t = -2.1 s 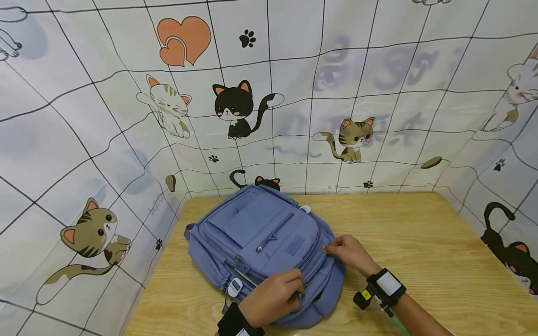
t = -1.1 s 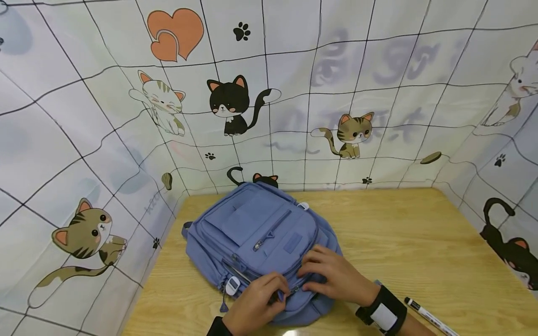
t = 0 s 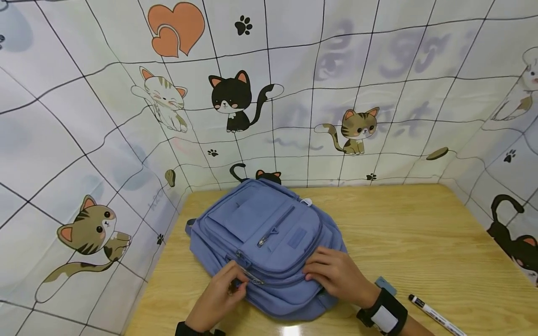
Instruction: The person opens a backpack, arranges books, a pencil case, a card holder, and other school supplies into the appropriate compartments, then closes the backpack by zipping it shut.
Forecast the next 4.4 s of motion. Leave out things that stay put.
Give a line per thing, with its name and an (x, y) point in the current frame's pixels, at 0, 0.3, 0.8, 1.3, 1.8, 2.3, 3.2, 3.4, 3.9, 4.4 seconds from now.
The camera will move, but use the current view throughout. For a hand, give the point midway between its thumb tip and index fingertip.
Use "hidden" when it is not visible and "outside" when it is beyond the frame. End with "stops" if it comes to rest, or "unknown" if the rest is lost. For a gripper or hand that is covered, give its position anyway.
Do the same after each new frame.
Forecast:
left hand: (250, 284) (229, 271) (217, 265) (216, 261) (218, 256) (247, 256) stops
right hand: (307, 276) (307, 277) (308, 277) (308, 277) (304, 279) (253, 266) (249, 263) (249, 262) (252, 266) (260, 272)

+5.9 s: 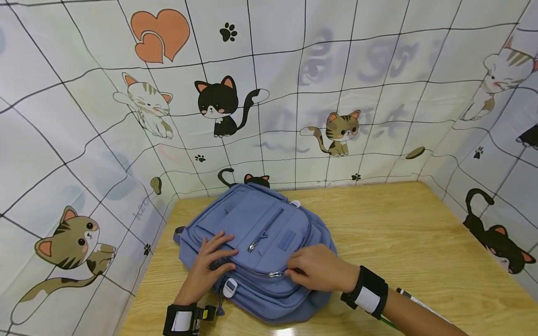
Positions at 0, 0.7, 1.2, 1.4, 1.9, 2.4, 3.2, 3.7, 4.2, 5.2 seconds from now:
blue backpack: (256, 251) (258, 251) (259, 251) (259, 251) (260, 250) (278, 253) stops
left hand: (239, 260) (240, 259) (236, 254) (226, 244) (228, 247) (237, 230) (285, 277) (283, 280) (283, 277) (281, 282)
right hand: (296, 276) (318, 247) (317, 228) (313, 210) (308, 221) (324, 248) (305, 285) (315, 280) (341, 264) (330, 221)

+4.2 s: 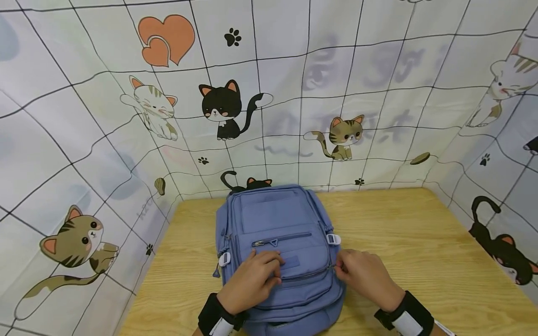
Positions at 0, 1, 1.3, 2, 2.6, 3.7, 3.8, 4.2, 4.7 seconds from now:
white marker with black cap: (445, 329) (445, 329) (445, 329) (445, 329) (423, 284) (327, 263) (307, 265) (267, 242) (263, 242)
left hand: (282, 281) (281, 286) (281, 285) (288, 275) (288, 273) (276, 231) (274, 219) (275, 207) (275, 209)
right hand: (343, 270) (331, 226) (329, 223) unknown

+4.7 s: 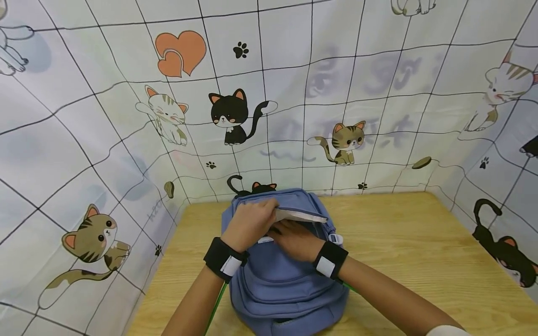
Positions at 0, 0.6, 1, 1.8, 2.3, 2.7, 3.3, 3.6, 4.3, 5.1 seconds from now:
white marker with black cap: (269, 240) (281, 234) (281, 234) (281, 234) hidden hidden hidden hidden hidden hidden
small blue eraser: (380, 291) (380, 291) (380, 291) (368, 262) hidden hidden hidden hidden hidden hidden
left hand: (280, 209) (281, 211) (282, 222) (283, 225) (284, 217) (283, 220) (284, 223) (286, 235) (289, 247) unknown
right hand: (273, 236) (312, 239) (366, 269) (363, 265) (288, 252) (277, 249) (286, 257) (313, 231) (323, 222) (335, 240)

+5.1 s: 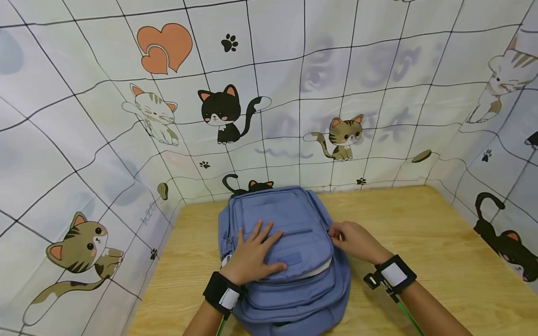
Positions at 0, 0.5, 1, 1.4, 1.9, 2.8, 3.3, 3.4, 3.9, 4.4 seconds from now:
right hand: (334, 240) (341, 257) (335, 275) (317, 288) (307, 292) (308, 280) stops

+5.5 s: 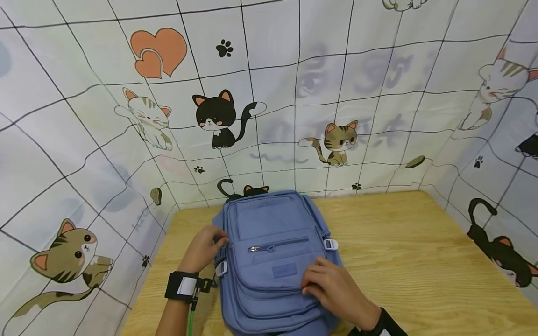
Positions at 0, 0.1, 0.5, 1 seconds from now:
left hand: (230, 240) (231, 239) (235, 243) (245, 245)
right hand: (305, 291) (306, 283) (314, 262) (321, 270)

